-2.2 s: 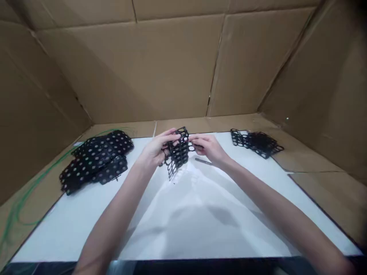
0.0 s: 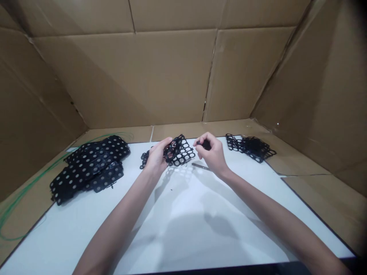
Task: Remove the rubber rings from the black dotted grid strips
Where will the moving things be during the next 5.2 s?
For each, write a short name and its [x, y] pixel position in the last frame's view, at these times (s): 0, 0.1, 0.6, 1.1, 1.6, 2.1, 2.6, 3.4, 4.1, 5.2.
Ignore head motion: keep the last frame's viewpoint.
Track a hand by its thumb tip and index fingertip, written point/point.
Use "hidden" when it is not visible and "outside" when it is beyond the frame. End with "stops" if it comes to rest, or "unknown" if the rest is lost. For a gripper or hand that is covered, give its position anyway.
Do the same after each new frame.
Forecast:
black rubber grid strip with open holes: [179, 151] [180, 153] [180, 162] [180, 164] [177, 155] [180, 158] [178, 151] [178, 157] [178, 160] [178, 155]
left hand: [173, 140]/[172, 140] [177, 140]/[174, 139] [182, 144]/[178, 141] [183, 145]/[176, 144] [176, 142]/[173, 142] [181, 148]/[175, 140] [179, 148]/[174, 141] [181, 146]/[176, 144] [183, 147]/[176, 145] [177, 145]/[172, 142]
right hand: [198, 147]/[203, 146] [195, 149]/[197, 144] [188, 149]/[182, 144] [190, 155]/[183, 149] [201, 137]/[206, 136] [186, 153]/[180, 148] [187, 153]/[187, 154] [189, 150]/[184, 147] [187, 156]/[183, 154] [190, 150]/[198, 152]

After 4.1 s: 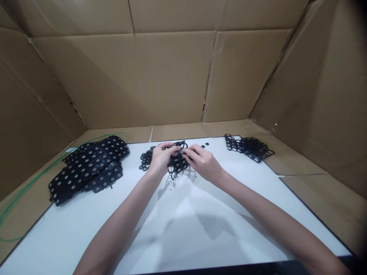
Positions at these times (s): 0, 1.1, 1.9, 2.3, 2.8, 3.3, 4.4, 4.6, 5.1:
black rubber grid strip with open holes: [178, 160] [177, 155] [178, 158] [180, 161] [179, 162] [179, 162] [134, 133] [136, 133] [155, 141]
left hand: [183, 147]/[176, 145] [176, 145]/[172, 142] [180, 152]/[177, 142] [181, 150]/[179, 146] [183, 154]/[178, 148] [180, 155]/[175, 150] [130, 125]/[125, 111] [133, 127]/[125, 113] [151, 132]/[142, 121]
right hand: [187, 156]/[182, 154] [189, 150]/[198, 152] [183, 156]/[179, 153] [186, 159]/[180, 153] [187, 159]/[181, 154] [185, 161]/[183, 162] unknown

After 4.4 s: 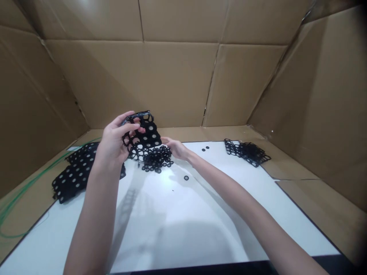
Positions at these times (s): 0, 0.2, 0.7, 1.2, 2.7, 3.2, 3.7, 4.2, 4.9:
black rubber grid strip with open holes: [143, 134] [144, 135] [161, 142] [176, 157] [178, 155] [178, 153] [179, 154] [178, 153] [174, 153]
left hand: [141, 127]/[135, 113] [143, 129]/[135, 115] [158, 134]/[149, 123] [181, 140]/[173, 134] [184, 148]/[178, 140] [188, 150]/[181, 149] [190, 152]/[180, 148] [185, 151]/[176, 147] [180, 145]/[176, 145]

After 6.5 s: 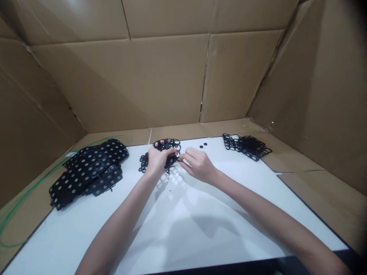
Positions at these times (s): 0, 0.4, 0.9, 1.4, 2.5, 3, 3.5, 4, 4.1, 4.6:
black rubber grid strip with open holes: [169, 152] [162, 151] [167, 152] [168, 156] [160, 148] [170, 152] [173, 149] [145, 131] [142, 129] [69, 110]
left hand: [178, 149]/[166, 143] [168, 140]/[164, 139] [176, 149]/[168, 143] [179, 152]/[171, 145] [167, 141]/[159, 136] [176, 150]/[175, 141] [178, 150]/[174, 143] [138, 131]/[133, 125] [133, 129]/[128, 123] [82, 121]/[60, 113]
right hand: [182, 158]/[183, 161] [195, 147]/[201, 150] [188, 152]/[186, 152] [181, 158]/[178, 153] [199, 141]/[206, 141] [182, 157]/[177, 151] [186, 156]/[183, 157] [190, 143]/[194, 144] [181, 146]/[183, 144] [145, 154]/[147, 151]

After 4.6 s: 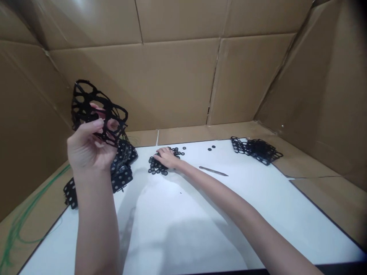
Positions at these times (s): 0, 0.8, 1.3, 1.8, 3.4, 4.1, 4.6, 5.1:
black rubber grid strip with open holes: [99, 113] [222, 174] [263, 126] [251, 148] [254, 151] stops
left hand: [106, 123]/[89, 116] [214, 164]/[211, 148] [184, 163]/[181, 159] [175, 172]/[149, 158] [170, 167]/[162, 150] [170, 168]/[161, 150] [169, 169]/[157, 148] [169, 168]/[158, 149]
right hand: [154, 155]/[155, 153] [222, 158]/[217, 156] [276, 124]/[271, 115] [250, 153]/[241, 143] [174, 147]/[169, 146] [166, 158]/[165, 154] [167, 154]/[167, 152] [162, 157]/[160, 152]

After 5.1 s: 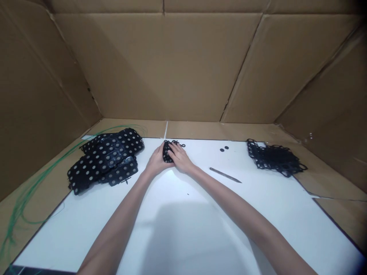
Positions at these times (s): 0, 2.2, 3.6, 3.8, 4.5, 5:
black dotted rubber strip: [105, 158] [107, 155] [107, 155] [102, 156] [198, 158] [212, 154]
left hand: [175, 163]/[165, 142] [78, 178]/[77, 180] [71, 168]/[82, 173] [73, 175]/[75, 175] [142, 185]/[146, 182] [171, 198]/[175, 192]
right hand: [169, 151]/[167, 145] [143, 132]/[145, 130] [139, 140]/[140, 138] [142, 138]/[141, 134] [241, 120]/[246, 113] [248, 110]/[247, 105]

